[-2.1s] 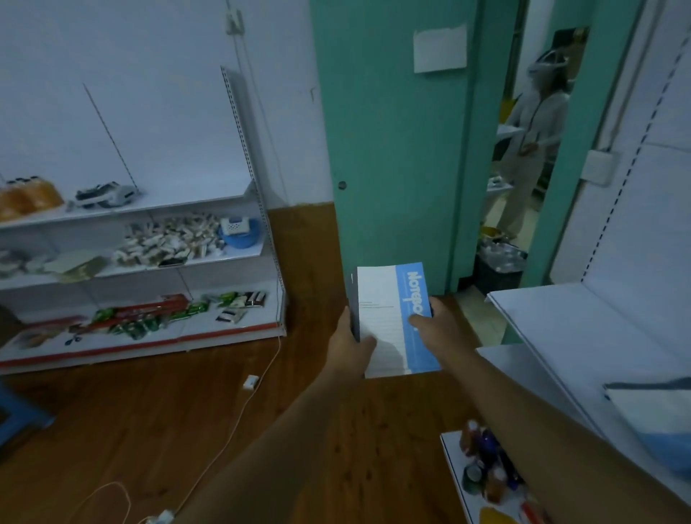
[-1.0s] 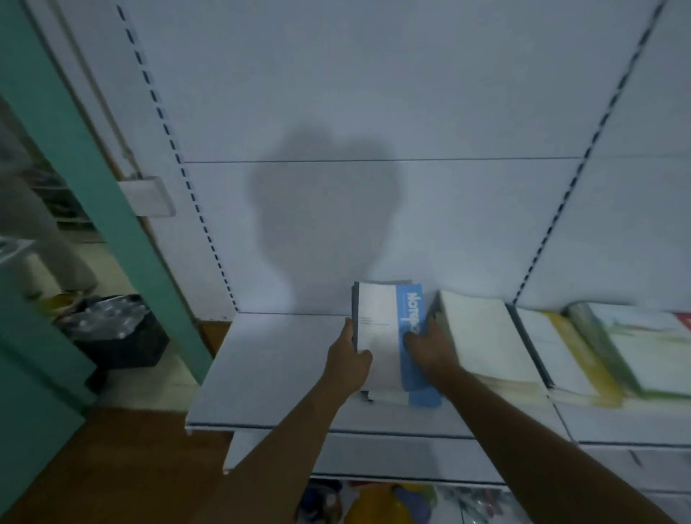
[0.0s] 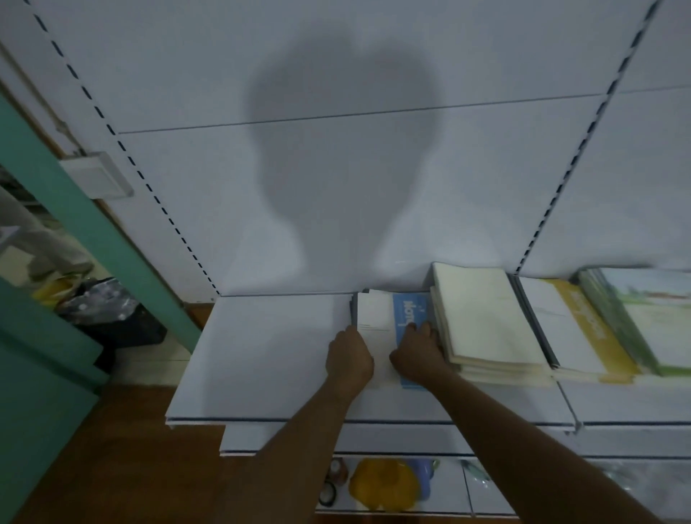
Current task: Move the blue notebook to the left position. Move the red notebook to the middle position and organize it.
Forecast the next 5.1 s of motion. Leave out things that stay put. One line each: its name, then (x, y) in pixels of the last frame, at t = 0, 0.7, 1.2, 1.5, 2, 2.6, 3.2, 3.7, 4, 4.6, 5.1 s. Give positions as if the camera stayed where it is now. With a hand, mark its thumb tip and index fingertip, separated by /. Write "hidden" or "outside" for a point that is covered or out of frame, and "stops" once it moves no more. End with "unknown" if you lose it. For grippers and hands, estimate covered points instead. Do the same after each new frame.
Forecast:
blue and white notebook: (391, 335) (412, 341) stops
left hand: (366, 353)/(354, 337) (421, 304)/(408, 298) outside unknown
right hand: (399, 349)/(414, 323) (429, 304)/(438, 297) outside unknown

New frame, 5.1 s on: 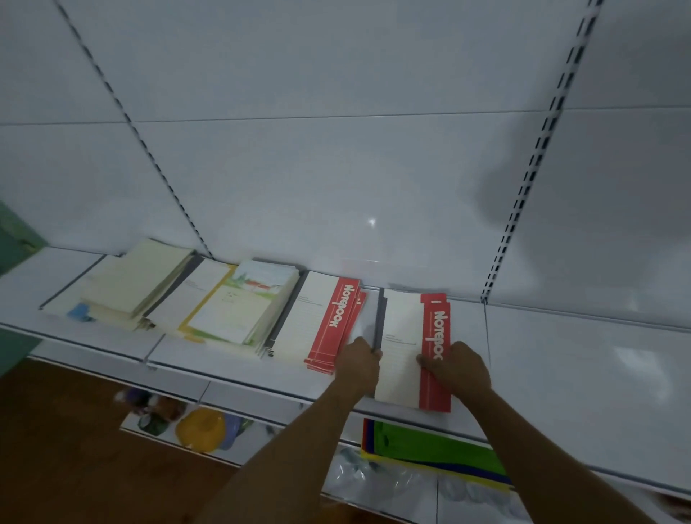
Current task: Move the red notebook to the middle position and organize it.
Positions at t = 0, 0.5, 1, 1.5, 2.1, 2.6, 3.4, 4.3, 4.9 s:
thin bunch of red and white notebooks: (412, 348) (383, 324) (324, 316) (322, 317) (332, 320) (358, 321) (371, 320) (380, 330) (379, 324)
stack of red and white notebooks: (317, 321) (317, 321) (317, 321) (321, 328) (332, 329) (354, 322) (369, 313) (378, 322) (377, 316)
left hand: (378, 348)/(370, 356) (347, 309)/(338, 319) (296, 309)/(283, 308) (307, 327)/(281, 310) (323, 320)/(296, 320) (346, 332)/(325, 318) (365, 303)/(347, 280) (346, 281)/(355, 281) (335, 271)/(352, 263)
right hand: (416, 356)/(438, 359) (404, 329)/(414, 330) (336, 318)/(347, 320) (335, 318)/(350, 324) (351, 320)/(354, 332) (370, 305)/(379, 324) (382, 298)/(399, 286) (433, 309)/(399, 302) (429, 291)/(400, 291)

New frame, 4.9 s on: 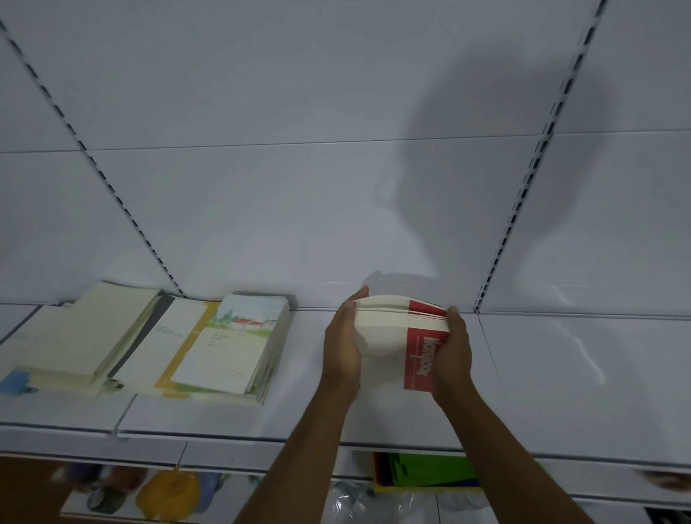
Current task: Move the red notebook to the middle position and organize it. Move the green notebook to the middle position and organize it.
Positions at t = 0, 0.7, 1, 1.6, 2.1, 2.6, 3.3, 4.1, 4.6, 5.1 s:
thin bunch of red and white notebooks: (399, 351) (397, 362) (396, 353) (395, 328) (396, 357) (395, 343) (417, 343) (414, 356) (385, 354) (385, 357)
stack of red and white notebooks: (399, 344) (396, 357) (396, 348) (395, 321) (396, 351) (395, 339) (417, 345) (414, 358) (385, 356) (384, 360)
left hand: (351, 301)/(366, 290) (380, 351)/(368, 344) (365, 357)/(364, 343) (379, 331)/(364, 317) (386, 376)/(361, 342) (361, 346)/(363, 337) (417, 347)/(394, 352) (416, 355)/(372, 356) (383, 357)/(337, 351) (227, 300)/(228, 300)
right hand: (449, 312)/(420, 315) (452, 341)/(414, 350) (447, 345)/(412, 349) (418, 324)/(419, 314) (403, 384)/(415, 348) (420, 355)/(420, 339) (431, 346)/(447, 353) (425, 360)/(427, 373) (389, 359)/(415, 366) (272, 326)/(288, 327)

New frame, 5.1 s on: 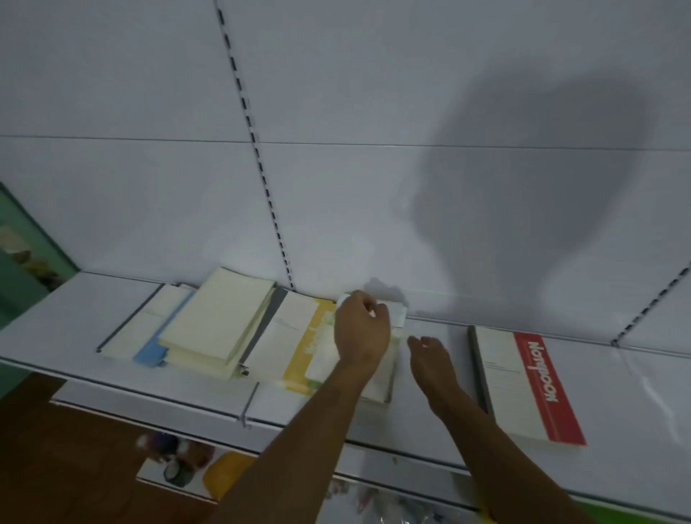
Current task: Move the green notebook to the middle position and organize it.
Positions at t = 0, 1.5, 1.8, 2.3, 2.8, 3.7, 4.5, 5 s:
stack of green landscape-cover notebooks: (362, 351) (384, 354) (385, 352) (396, 355) (395, 355) (404, 328) (417, 342) (414, 341)
left hand: (378, 303)/(375, 303) (383, 322)/(350, 332) (386, 322)/(355, 332) (385, 326)/(359, 334) (386, 329)/(349, 336) (394, 333)/(371, 293) (411, 370)/(383, 312) (400, 373)/(369, 296)
right hand: (412, 335)/(419, 336) (406, 355)/(402, 366) (401, 346)/(400, 362) (409, 350)/(409, 359) (406, 348)/(408, 360) (405, 343)/(411, 314) (424, 359)/(435, 328) (424, 366)/(449, 326)

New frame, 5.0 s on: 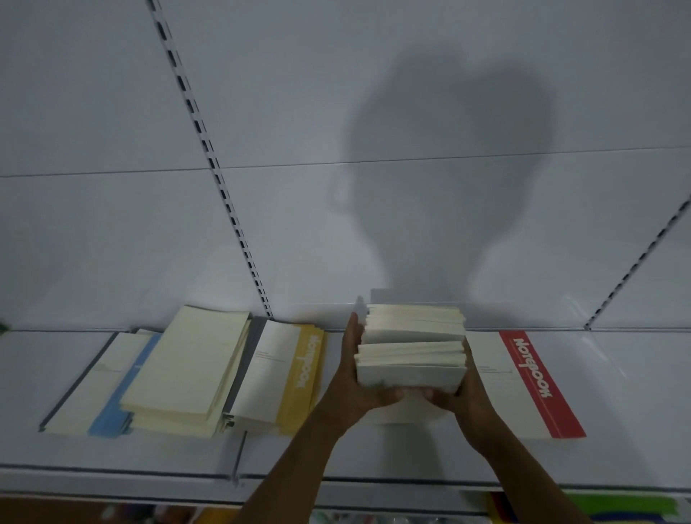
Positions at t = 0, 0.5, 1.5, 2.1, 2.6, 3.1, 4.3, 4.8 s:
left hand: (404, 399)/(358, 319) (413, 390)/(370, 331) (411, 384)/(364, 328) (407, 387)/(359, 334) (390, 400)/(368, 339) (408, 394)/(374, 342) (391, 355)/(382, 372) (399, 352)/(379, 365)
right hand: (425, 386)/(443, 338) (424, 391)/(429, 353) (432, 385)/(427, 352) (429, 403)/(426, 365) (428, 405)/(431, 367) (436, 399)/(431, 363) (422, 367)/(422, 376) (427, 364)/(428, 373)

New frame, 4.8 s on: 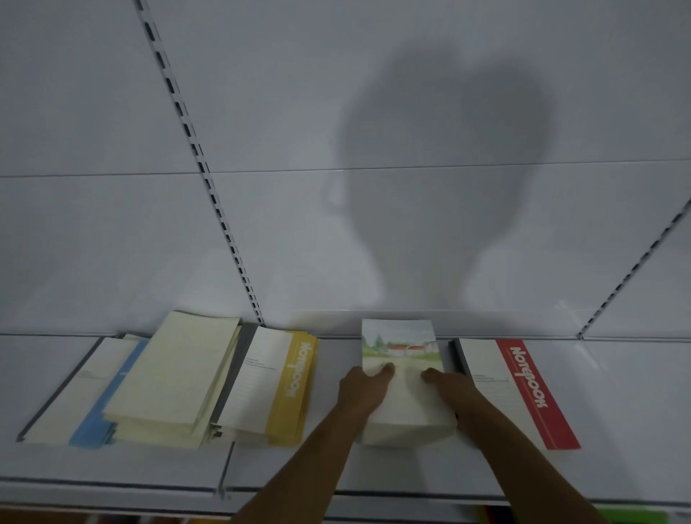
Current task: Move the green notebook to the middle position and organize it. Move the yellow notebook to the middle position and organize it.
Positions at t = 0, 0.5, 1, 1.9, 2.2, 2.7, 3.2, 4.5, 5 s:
stack of yellow and white notebooks: (266, 384) (266, 384) (266, 384) (270, 387) (271, 385) (292, 353) (278, 372) (286, 392) (285, 364)
left hand: (391, 361)/(371, 374) (361, 357)/(344, 365) (253, 359)/(236, 357) (281, 393)/(256, 365) (280, 384)/(257, 365) (276, 341)/(253, 337) (270, 379)/(266, 347) (274, 403)/(260, 362) (270, 378)/(265, 364)
right hand: (419, 374)/(420, 383) (397, 350)/(419, 328) (288, 359)/(303, 350) (293, 367)/(310, 372) (283, 370)/(294, 374) (307, 354)/(315, 333) (299, 380)/(294, 361) (306, 404)/(306, 383) (311, 375)/(313, 368)

